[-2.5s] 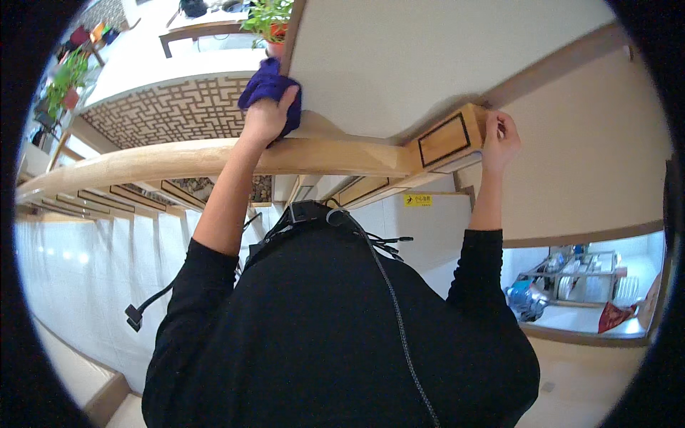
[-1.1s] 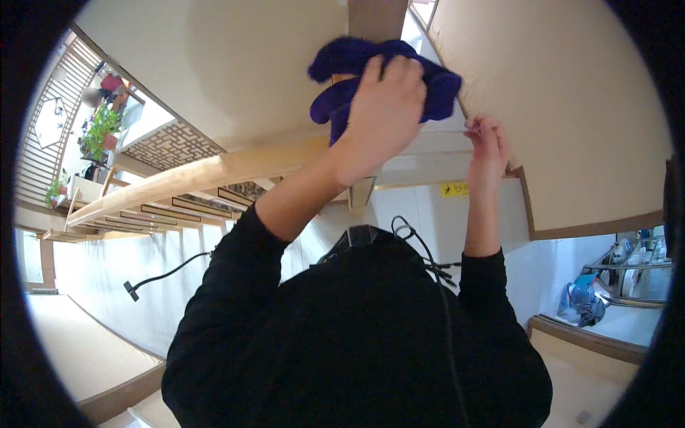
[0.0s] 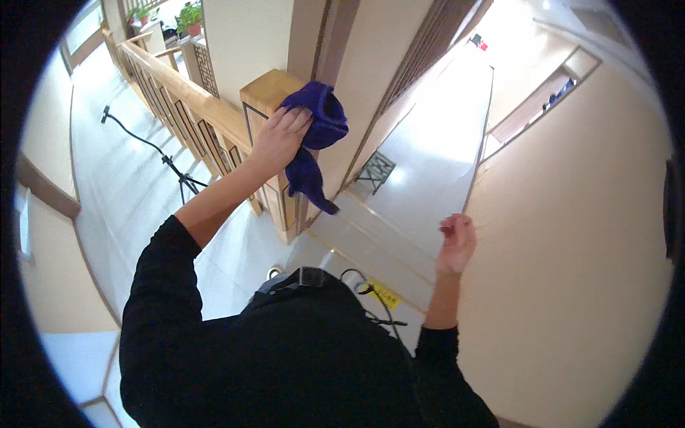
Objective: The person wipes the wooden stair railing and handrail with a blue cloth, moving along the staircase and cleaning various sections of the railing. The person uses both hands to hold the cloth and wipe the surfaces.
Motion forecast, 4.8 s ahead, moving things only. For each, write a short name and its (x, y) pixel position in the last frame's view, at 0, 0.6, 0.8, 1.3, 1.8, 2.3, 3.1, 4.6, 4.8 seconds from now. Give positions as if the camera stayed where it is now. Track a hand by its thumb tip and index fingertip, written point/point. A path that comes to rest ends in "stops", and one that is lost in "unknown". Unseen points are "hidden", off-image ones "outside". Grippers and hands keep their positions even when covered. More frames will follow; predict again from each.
dark blue cleaning cloth: (318, 128) (260, 210) (252, 147) (273, 207) (248, 187) (267, 210) (256, 165) outside outside
left hand: (297, 141)/(307, 122) (260, 205)/(256, 199) (274, 158)/(250, 146) (286, 194)/(279, 196) (251, 165)/(263, 165) (272, 189)/(281, 196) (240, 158)/(250, 154) (272, 81)/(272, 75) (261, 77)/(267, 71)
right hand: (459, 219)/(454, 217) (403, 134)/(396, 134) (323, 72)/(316, 70) (264, 69)/(261, 73) (254, 77)/(252, 81) (267, 77)/(267, 82) (270, 68)/(272, 71) unknown

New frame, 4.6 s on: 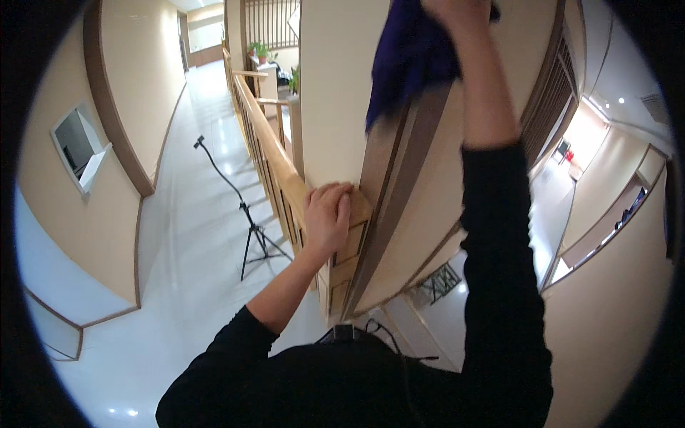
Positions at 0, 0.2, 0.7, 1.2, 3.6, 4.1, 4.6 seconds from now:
dark blue cleaning cloth: (412, 56) (389, 93) (348, 263) (342, 223) (457, 166) (468, 158) (444, 192)
left hand: (335, 197)/(338, 188) (325, 191)/(334, 184) (303, 180)/(313, 172) (278, 175)/(286, 169) unknown
right hand: outside outside (346, 256)/(357, 236) (335, 191)/(346, 165) (453, 165)/(457, 153) (472, 134)/(481, 120) (439, 191)/(444, 181)

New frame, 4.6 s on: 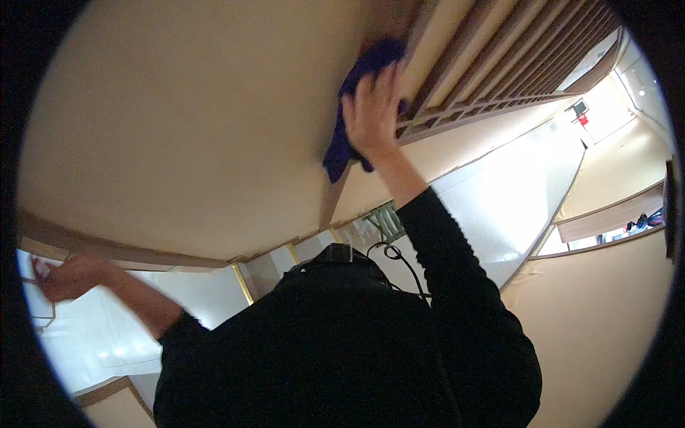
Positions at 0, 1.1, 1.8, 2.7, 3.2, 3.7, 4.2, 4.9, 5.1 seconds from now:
dark blue cleaning cloth: (359, 98) (382, 161) (386, 172) (381, 182) (423, 156) (420, 153) (418, 137) (465, 79) (451, 112)
right hand: (344, 95)/(360, 71) (391, 148)/(384, 128) (386, 163)/(381, 143) (385, 158)/(382, 146) (416, 145)/(415, 128) (423, 134)/(426, 115) (424, 128)/(420, 110) (473, 65)/(494, 46) (443, 99)/(468, 86)

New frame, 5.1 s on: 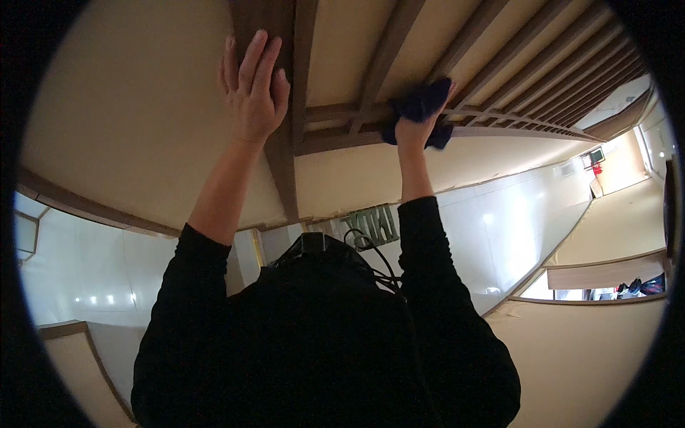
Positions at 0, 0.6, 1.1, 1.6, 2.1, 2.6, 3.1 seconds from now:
dark blue cleaning cloth: (422, 109) (383, 138) (331, 164) (398, 150) (392, 148) (410, 136) (408, 132)
left hand: (278, 68)/(279, 40) (284, 67)/(281, 37) (282, 67)/(280, 39) (281, 77)/(286, 53) (280, 79)/(283, 53) stops
right hand: (415, 93)/(449, 79) (386, 123)/(424, 117) (305, 161)/(309, 151) (405, 141)/(419, 127) (406, 140)/(422, 125) (436, 118)/(434, 112) (437, 106)/(445, 100)

